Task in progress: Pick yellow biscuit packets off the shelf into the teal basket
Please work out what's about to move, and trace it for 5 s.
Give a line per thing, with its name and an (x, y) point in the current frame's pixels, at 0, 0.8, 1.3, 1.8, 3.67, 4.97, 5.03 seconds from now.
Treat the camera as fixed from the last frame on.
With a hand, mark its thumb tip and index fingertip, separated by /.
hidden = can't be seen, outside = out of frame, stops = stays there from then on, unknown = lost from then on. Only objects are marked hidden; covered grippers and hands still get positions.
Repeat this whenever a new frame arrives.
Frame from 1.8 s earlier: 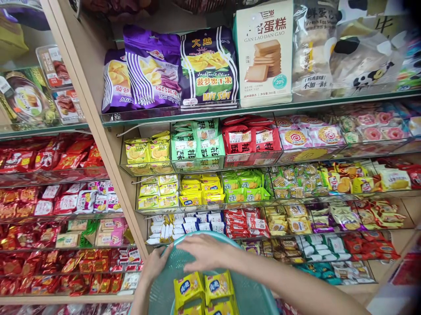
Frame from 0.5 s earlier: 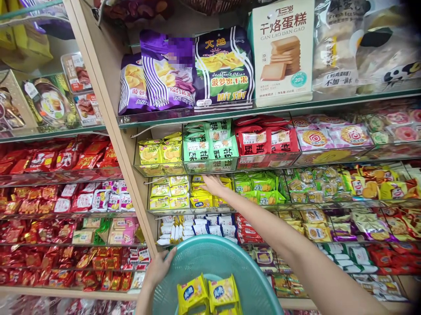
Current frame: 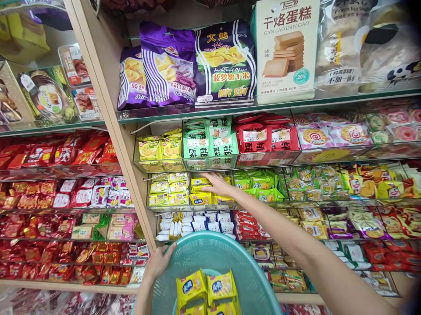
teal plastic basket: (209, 283) (207, 289) (210, 289) (209, 293) outside outside outside
yellow biscuit packet: hidden (221, 207) (220, 222) (220, 261) hidden outside outside
left hand: (175, 244)/(173, 256) (177, 241)/(173, 253) (179, 240)/(176, 249) (179, 239)/(176, 250) (202, 257)/(198, 273) (208, 290)/(201, 313) (207, 293)/outside
right hand: (202, 189)/(199, 175) (226, 202)/(213, 201) (225, 213)/(211, 223) (217, 259)/(215, 257) unknown

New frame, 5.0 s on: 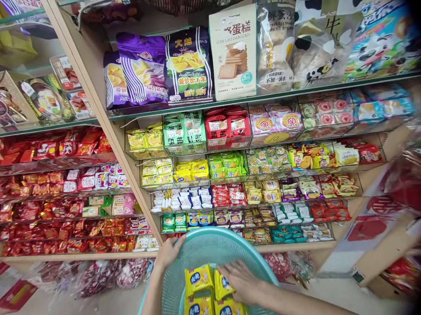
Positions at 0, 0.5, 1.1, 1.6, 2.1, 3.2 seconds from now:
teal plastic basket: (210, 282) (206, 290) (203, 276) (209, 258) (208, 248) (191, 235)
yellow biscuit packet: (224, 283) (219, 299) (216, 278) (222, 254) (220, 249) (201, 236)
left hand: (185, 236)/(181, 250) (181, 244)/(177, 259) (179, 234)/(176, 247) (183, 221)/(178, 233) (182, 218)/(178, 230) (170, 209)/(168, 220)
right hand: (237, 304)/(215, 265) outside/(213, 278) (227, 300)/(211, 254) (257, 259)/(256, 247) (251, 237)/(254, 227) (199, 167)/(192, 162)

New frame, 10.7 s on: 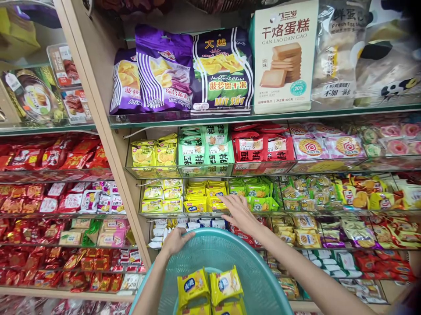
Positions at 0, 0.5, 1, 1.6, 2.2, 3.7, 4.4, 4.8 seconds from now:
teal plastic basket: (212, 282) (213, 285) (214, 285) (213, 289) (213, 288) (215, 295) stops
yellow biscuit packet: (225, 285) (226, 282) (227, 285) (226, 281) (226, 281) hidden hidden (235, 293)
yellow biscuit packet: (216, 205) (217, 204) (224, 264) outside (229, 312) outside stops
left hand: (195, 232)/(184, 242) (196, 231)/(184, 240) (197, 231)/(186, 240) (195, 234)/(184, 243) (195, 234)/(184, 243) (199, 236)/(188, 246) (200, 238)/(192, 246) (203, 237)/(193, 246)
right hand: (224, 214)/(217, 196) (222, 207)/(216, 191) (229, 269)/(223, 248) outside/(228, 303) outside/(228, 300) (199, 296)/(196, 270) (190, 314)/(189, 279) outside/(176, 295)

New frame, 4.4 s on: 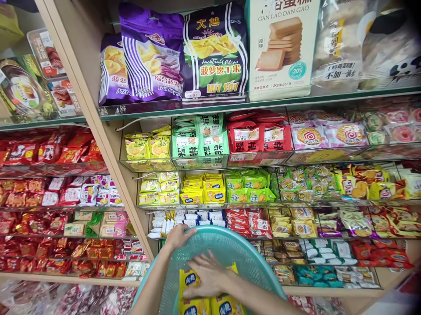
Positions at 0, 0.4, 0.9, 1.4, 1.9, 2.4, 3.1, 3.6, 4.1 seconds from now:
yellow biscuit packet: hidden (230, 279) (227, 277) (224, 275) (223, 273) (222, 272) (222, 272) (223, 274) (217, 278)
yellow biscuit packet: (227, 307) (228, 306) (230, 304) (227, 301) (226, 299) (225, 298) (226, 297) (227, 300) (223, 305)
yellow biscuit packet: (214, 196) (214, 196) (214, 196) (214, 196) (214, 196) (214, 194) (224, 224) (240, 250) (233, 269)
right hand: (185, 298)/(185, 266) outside/(172, 281) (184, 290)/(178, 251) (215, 197)/(210, 180) (220, 194)/(211, 181) (217, 191)/(212, 173) (230, 211)/(231, 196) (236, 234)/(232, 234) (228, 252)/(220, 272)

